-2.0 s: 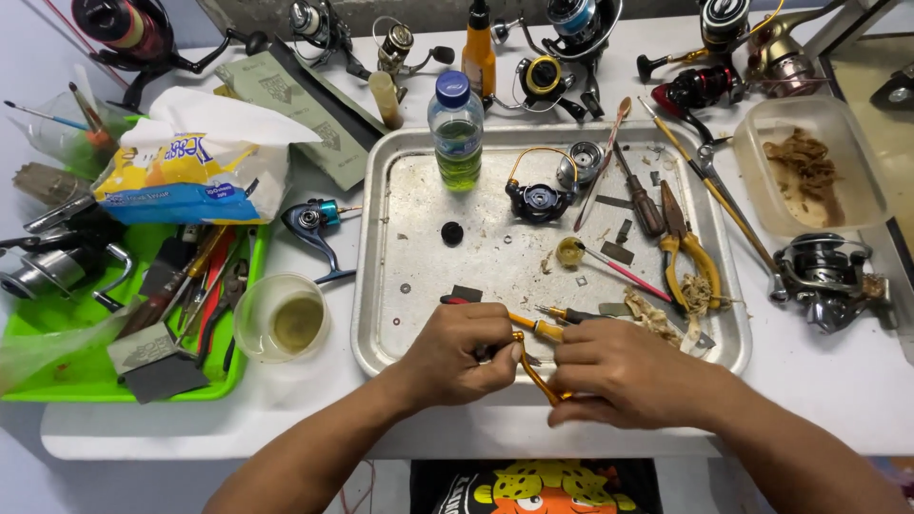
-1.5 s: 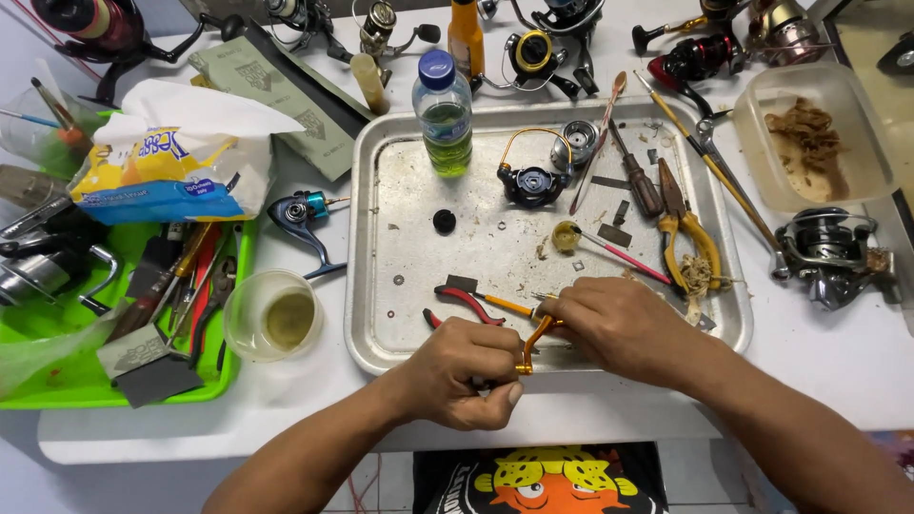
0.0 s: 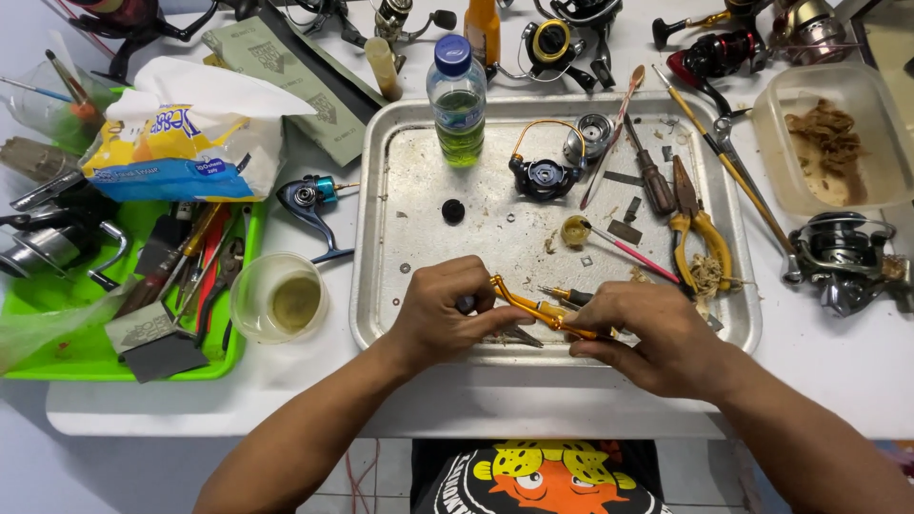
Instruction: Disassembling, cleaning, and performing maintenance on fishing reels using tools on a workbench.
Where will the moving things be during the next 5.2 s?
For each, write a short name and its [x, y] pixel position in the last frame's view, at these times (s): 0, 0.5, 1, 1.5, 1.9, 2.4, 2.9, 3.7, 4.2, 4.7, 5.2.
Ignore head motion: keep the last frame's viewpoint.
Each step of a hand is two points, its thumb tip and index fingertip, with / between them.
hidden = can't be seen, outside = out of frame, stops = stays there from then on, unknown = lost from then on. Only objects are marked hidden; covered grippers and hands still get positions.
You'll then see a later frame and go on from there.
gold reel crank handle with round knob: [526, 307] [523, 306] [467, 214] [396, 158] [406, 163] [397, 181] stops
small metal washer: [404, 267] [404, 267] hidden hidden hidden hidden hidden hidden hidden [486, 274] [489, 266]
left hand: [529, 315]/[476, 317] [531, 319]/[484, 320] [401, 218]/[354, 173] [349, 207]/[308, 170] [361, 206]/[336, 179] [404, 216]/[405, 221] [403, 266]/[391, 260] [396, 267]/[398, 260] [405, 275]/[404, 271] [483, 279]/[482, 266] [485, 269]/[478, 246]
right hand: [571, 347]/[568, 327] [553, 332]/[551, 315] [489, 239]/[497, 226] [398, 194]/[400, 194] [389, 208]/[396, 198] [556, 212]/[570, 200] [654, 202]/[665, 198] [647, 216]/[655, 204] [656, 211]/[663, 201] [642, 240]/[652, 220] [626, 300]/[621, 276]

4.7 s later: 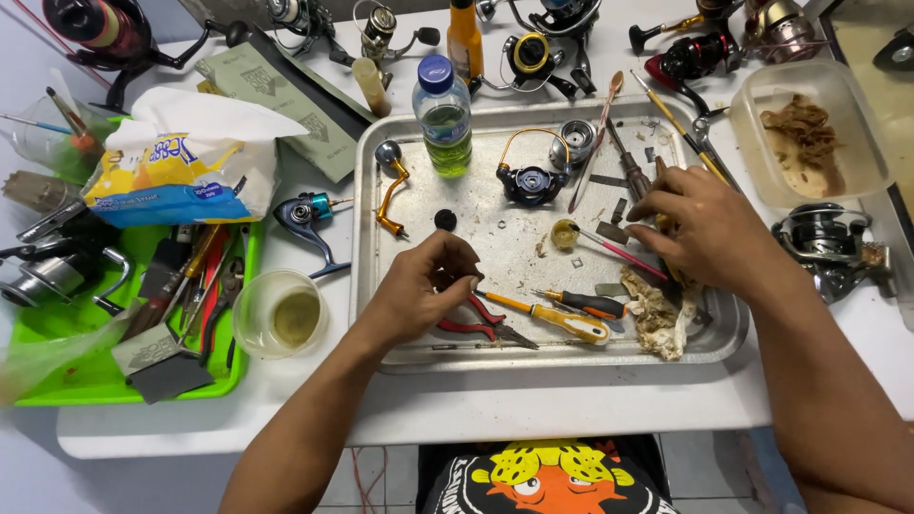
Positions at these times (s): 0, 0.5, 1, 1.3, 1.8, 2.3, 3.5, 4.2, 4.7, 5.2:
small metal washer: [478, 277] [480, 270] [483, 270] [498, 282] [529, 285] [537, 290] hidden hidden hidden hidden
small gray sandpaper scrap: [610, 288] [610, 288] [610, 288] [600, 279] [590, 266] [536, 271] [539, 276] [529, 273] [538, 269] [530, 274]
left hand: [476, 282]/[474, 270] [477, 272]/[469, 250] [480, 275]/[480, 259] [495, 288]/[486, 247] [529, 291]/[510, 255] [533, 299]/[516, 251] [538, 303]/[512, 254] [543, 307]/[520, 262] [535, 297]/[509, 257] [542, 304]/[519, 267]
right hand: [629, 236]/[638, 216] [617, 295]/[611, 272] [618, 299]/[615, 282] [611, 290]/[611, 276] [600, 282]/[592, 271] [542, 288]/[537, 282] [544, 288]/[538, 277] [537, 279]/[538, 278] stops

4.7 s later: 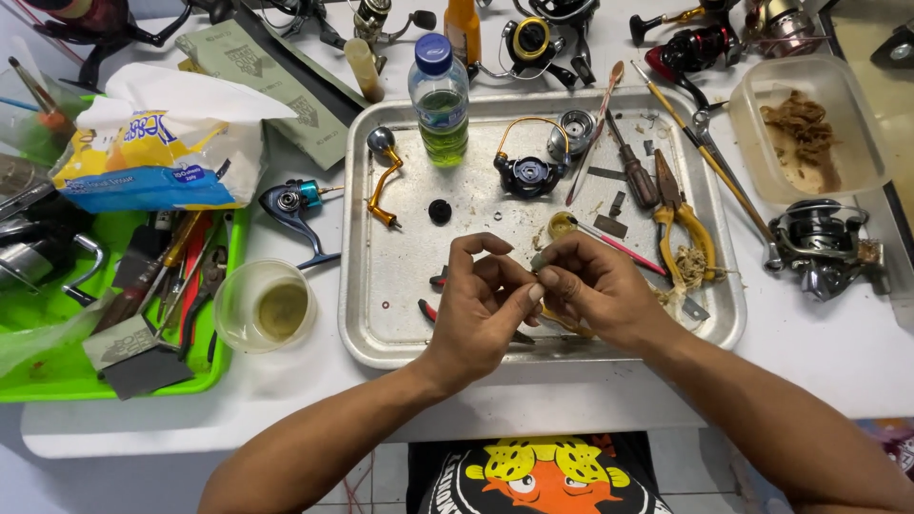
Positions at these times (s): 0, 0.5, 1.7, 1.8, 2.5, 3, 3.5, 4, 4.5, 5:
small gray sandpaper scrap: [538, 263] [530, 268] [526, 269] [529, 268] [521, 272] [530, 272] [534, 278] [570, 245] [576, 267] [575, 249]
left hand: [536, 291]/[510, 250] [544, 299]/[521, 259] [541, 296]/[515, 269] [539, 293]/[511, 267] [540, 296]/[511, 272] [533, 286]/[501, 267] [539, 290]/[507, 271] [522, 280]/[486, 249] [525, 272]/[531, 249] [529, 271]/[529, 260]
right hand: [545, 272]/[540, 268] [542, 270]/[541, 271] [540, 270]/[535, 263] [541, 269]/[536, 262] [538, 269]/[535, 265] [541, 266]/[535, 262] [539, 270]/[533, 266] [585, 235]/[577, 232] [576, 253]/[563, 244] [584, 252]/[560, 221]

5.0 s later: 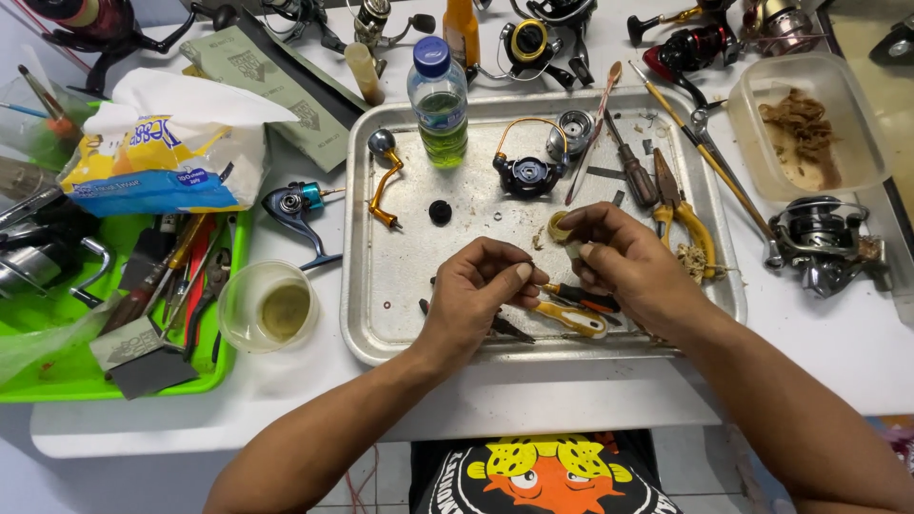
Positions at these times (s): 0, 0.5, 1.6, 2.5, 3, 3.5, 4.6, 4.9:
small gray sandpaper scrap: [574, 248] [563, 249] [532, 267] [549, 288] [562, 259] [541, 265] [538, 280] [538, 282]
left hand: [528, 270]/[529, 259] [533, 277]/[530, 249] [536, 289]/[520, 243] [535, 290]/[523, 236] [527, 279]/[501, 233] [537, 289]/[513, 236] [538, 302]/[520, 232] [540, 299]/[522, 227]
right hand: [583, 251]/[559, 221] [567, 254]/[561, 245] [546, 274]/[541, 267] [554, 285]/[551, 274] [572, 265]/[569, 249] [547, 273]/[547, 285] [545, 284]/[547, 300] [545, 285]/[546, 303]

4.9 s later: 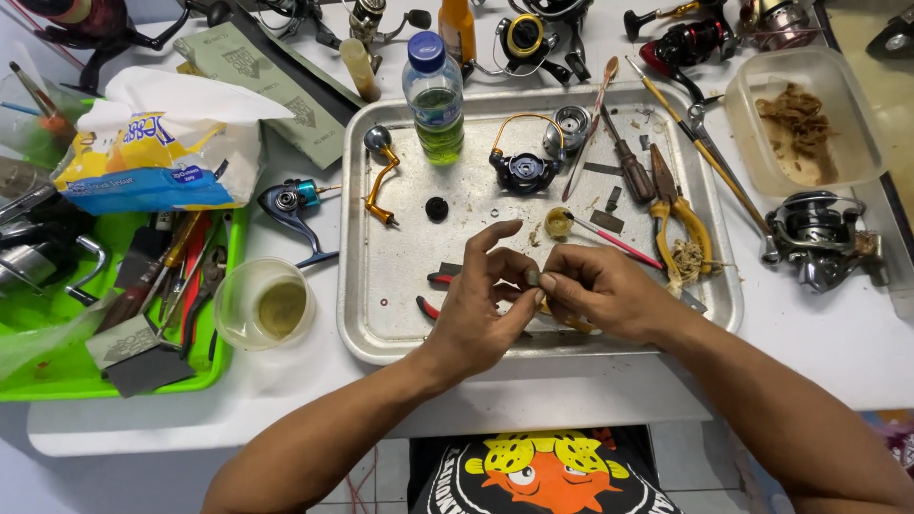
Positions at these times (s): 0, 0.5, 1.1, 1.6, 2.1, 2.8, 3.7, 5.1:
left hand: [536, 294]/[518, 222] [537, 297]/[518, 217] [532, 291]/[514, 215] [527, 282]/[500, 218] [522, 294]/[513, 223] [514, 308]/[517, 226] stops
right hand: [541, 281]/[543, 299] [541, 285]/[548, 304] [544, 282]/[541, 301] [549, 274]/[537, 260] [538, 277]/[547, 294] [537, 284]/[549, 300] [538, 279]/[549, 293] [539, 283]/[561, 293]

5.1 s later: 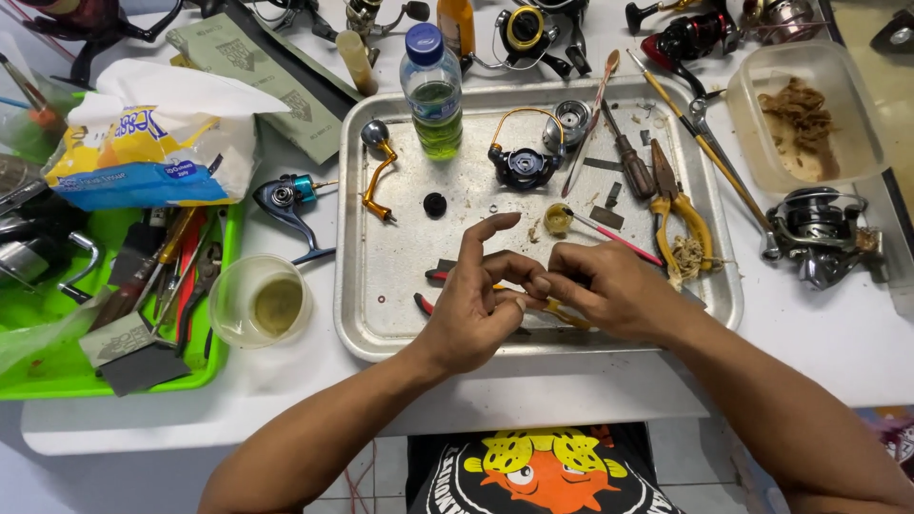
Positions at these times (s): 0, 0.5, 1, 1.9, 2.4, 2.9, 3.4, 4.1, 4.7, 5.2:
small gray sandpaper scrap: hidden hidden hidden [536, 267] [539, 269] [540, 275] [542, 281] stops
left hand: [519, 304]/[518, 221] [522, 303]/[518, 220] [525, 283]/[505, 218] [528, 291]/[511, 220] [532, 292]/[517, 213] [536, 297]/[523, 220] [519, 296]/[521, 224] [522, 288]/[525, 225] stops
right hand: [539, 280]/[561, 291] [544, 275]/[558, 294] [565, 243]/[571, 275] [547, 278]/[541, 270] [546, 277]/[542, 269] [545, 285]/[542, 275] [546, 293]/[543, 283] stops

